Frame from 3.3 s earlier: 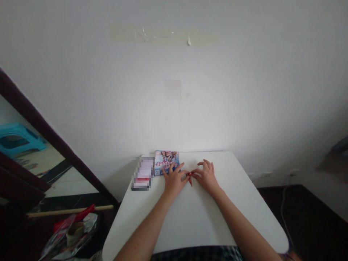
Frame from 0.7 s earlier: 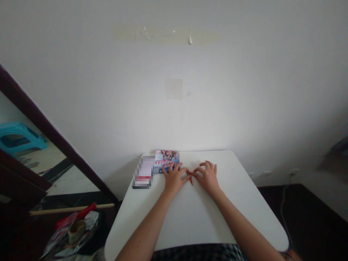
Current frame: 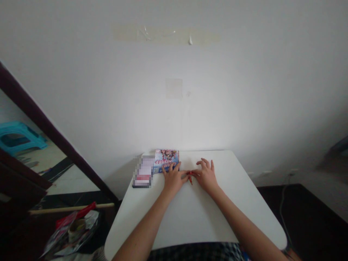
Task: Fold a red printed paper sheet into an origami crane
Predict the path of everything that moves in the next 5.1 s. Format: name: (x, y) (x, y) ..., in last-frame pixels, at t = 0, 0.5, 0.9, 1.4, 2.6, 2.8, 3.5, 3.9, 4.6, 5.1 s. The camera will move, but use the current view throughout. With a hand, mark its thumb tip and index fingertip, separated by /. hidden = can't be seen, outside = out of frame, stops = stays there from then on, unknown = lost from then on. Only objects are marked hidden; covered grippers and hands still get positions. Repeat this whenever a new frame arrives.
right hand: (193, 173)/(191, 172) (193, 172)/(194, 171) (194, 172)/(193, 171) (195, 172)/(194, 171) (195, 174)/(193, 169) (195, 175)/(193, 170) (195, 174)/(192, 169) (196, 171)/(196, 172) (195, 178)/(194, 177) (194, 180)/(195, 177)

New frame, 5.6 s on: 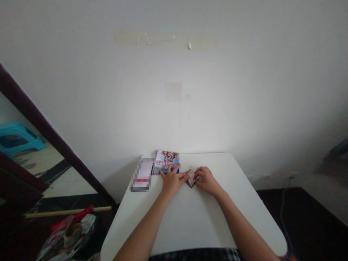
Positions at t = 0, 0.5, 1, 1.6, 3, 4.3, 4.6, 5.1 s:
left hand: (188, 177)/(188, 173) (189, 182)/(188, 173) (189, 184)/(187, 172) (189, 183)/(187, 173) (186, 176)/(185, 173) stops
right hand: (197, 181)/(194, 180) (196, 178)/(195, 178) (196, 173)/(194, 172) (196, 173)/(193, 173) (193, 174)/(193, 173) (194, 174)/(193, 172) (199, 177)/(194, 171) (195, 177)/(193, 174)

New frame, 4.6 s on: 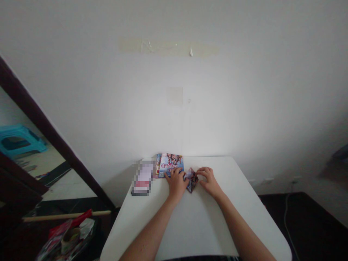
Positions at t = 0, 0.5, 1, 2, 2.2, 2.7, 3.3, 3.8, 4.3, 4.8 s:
left hand: (185, 179)/(186, 176) (186, 179)/(187, 177) (186, 179)/(187, 177) (192, 187)/(187, 177) (192, 187)/(187, 177) (192, 187)/(187, 177) (192, 187)/(188, 177) (192, 188)/(187, 177) (191, 187)/(187, 179) (190, 180)/(189, 177)

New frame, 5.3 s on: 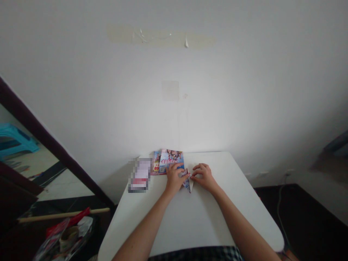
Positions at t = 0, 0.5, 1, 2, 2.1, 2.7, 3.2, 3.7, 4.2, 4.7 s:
left hand: (188, 175)/(186, 174) (187, 175)/(187, 175) (186, 172)/(187, 173) (184, 170)/(184, 171) (184, 170)/(185, 171) (185, 171)/(185, 172) (186, 172)/(186, 172) (187, 173)/(187, 173) (185, 172)/(186, 173) (181, 167)/(182, 166)

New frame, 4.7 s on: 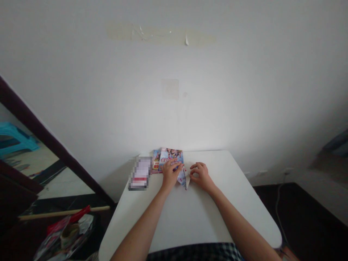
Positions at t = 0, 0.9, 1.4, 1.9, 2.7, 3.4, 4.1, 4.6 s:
folded red printed origami paper: (185, 178) (185, 178) (186, 176) (191, 171) (191, 173) (190, 175) stops
right hand: (190, 175)/(190, 176) (191, 174)/(190, 174) (193, 173)/(192, 174) (198, 169)/(197, 170) (196, 171)/(195, 172) (195, 172)/(194, 172) stops

